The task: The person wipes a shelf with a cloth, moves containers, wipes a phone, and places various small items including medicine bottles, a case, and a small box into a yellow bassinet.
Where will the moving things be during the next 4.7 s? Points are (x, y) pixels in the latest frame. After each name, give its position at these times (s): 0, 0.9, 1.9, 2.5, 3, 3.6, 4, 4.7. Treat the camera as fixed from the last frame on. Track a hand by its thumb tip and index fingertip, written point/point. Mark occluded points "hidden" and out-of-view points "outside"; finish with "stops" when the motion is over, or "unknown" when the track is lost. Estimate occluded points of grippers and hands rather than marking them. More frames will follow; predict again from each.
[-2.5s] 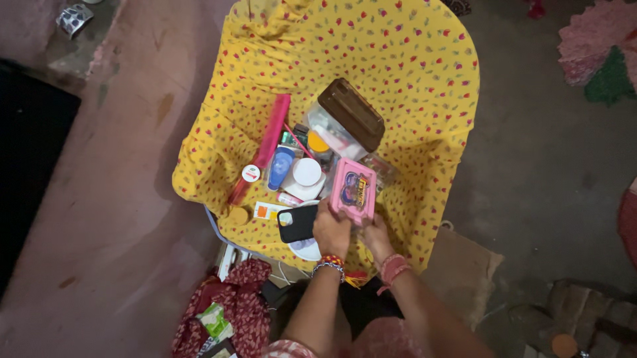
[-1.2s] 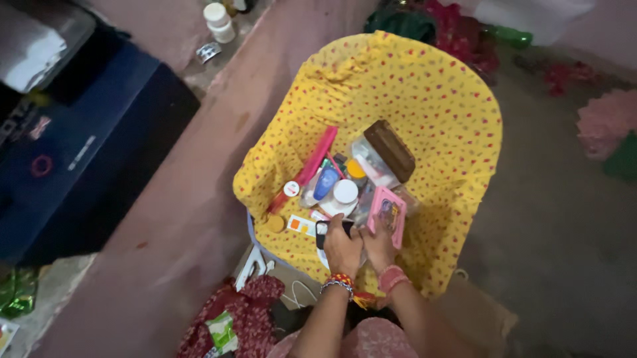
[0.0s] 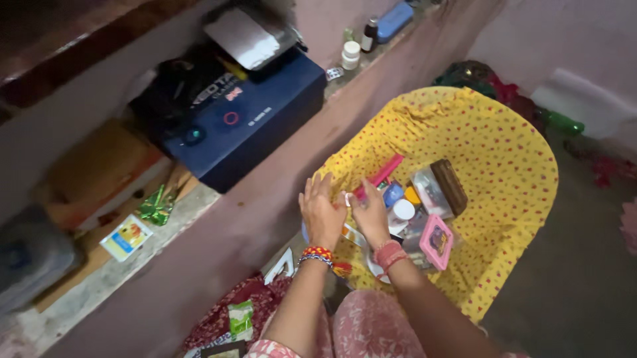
stacked tan and yellow cardboard boxes: (102, 177) (102, 177) (102, 169) (137, 173) (147, 176) (149, 174) (145, 175) (94, 175)
left hand: (342, 194)/(329, 174) (205, 190)/(171, 177) (96, 198)/(62, 205) (82, 187)/(84, 190) (119, 185)/(110, 186) (120, 189)/(111, 193) (111, 189)/(101, 190) (65, 197)/(42, 196)
right hand: (350, 196)/(364, 179) (222, 187)/(228, 160) (151, 161)/(158, 141) (175, 149)/(191, 148) (177, 147)/(195, 146) (167, 139)/(195, 145) (161, 137)/(190, 146) (132, 140)/(159, 154)

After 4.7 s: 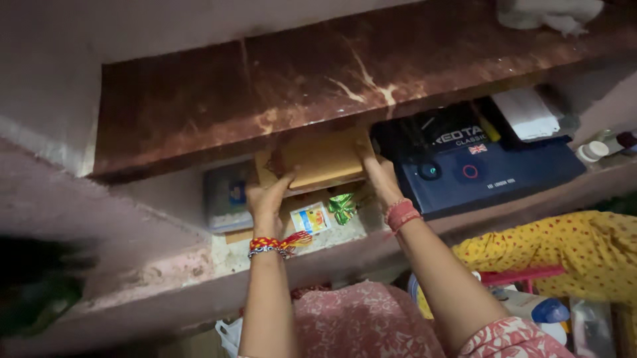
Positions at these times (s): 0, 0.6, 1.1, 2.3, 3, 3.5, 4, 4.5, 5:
stacked tan and yellow cardboard boxes: (317, 159) (345, 223) (385, 272) (515, 318) (481, 328) (456, 328) (447, 329) stops
left hand: (297, 171)/(274, 157) (322, 234)/(291, 213) (360, 283)/(325, 257) (482, 312)/(453, 283) (456, 322)/(437, 294) (434, 325)/(415, 296) (426, 328)/(409, 298) (423, 328)/(407, 300) (425, 323)/(412, 295)
right hand: (362, 146)/(360, 160) (388, 201)/(378, 207) (424, 244)/(411, 255) (545, 317)/(522, 314) (500, 346)/(484, 341) (479, 350)/(469, 342) (467, 350)/(458, 345) (465, 348)/(458, 341) (466, 343)/(459, 335)

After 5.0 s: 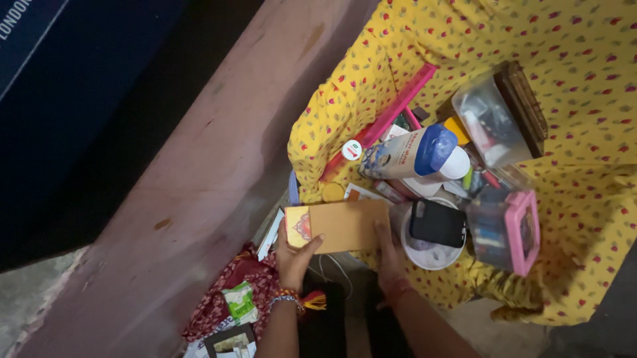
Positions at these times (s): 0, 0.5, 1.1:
stacked tan and yellow cardboard boxes: (338, 227) (339, 204) (346, 198)
left hand: (322, 238)/(295, 214) (318, 213)/(296, 188) (314, 207)/(299, 201)
right hand: (381, 225)/(378, 216) (379, 206)/(373, 203) (384, 208)/(381, 205)

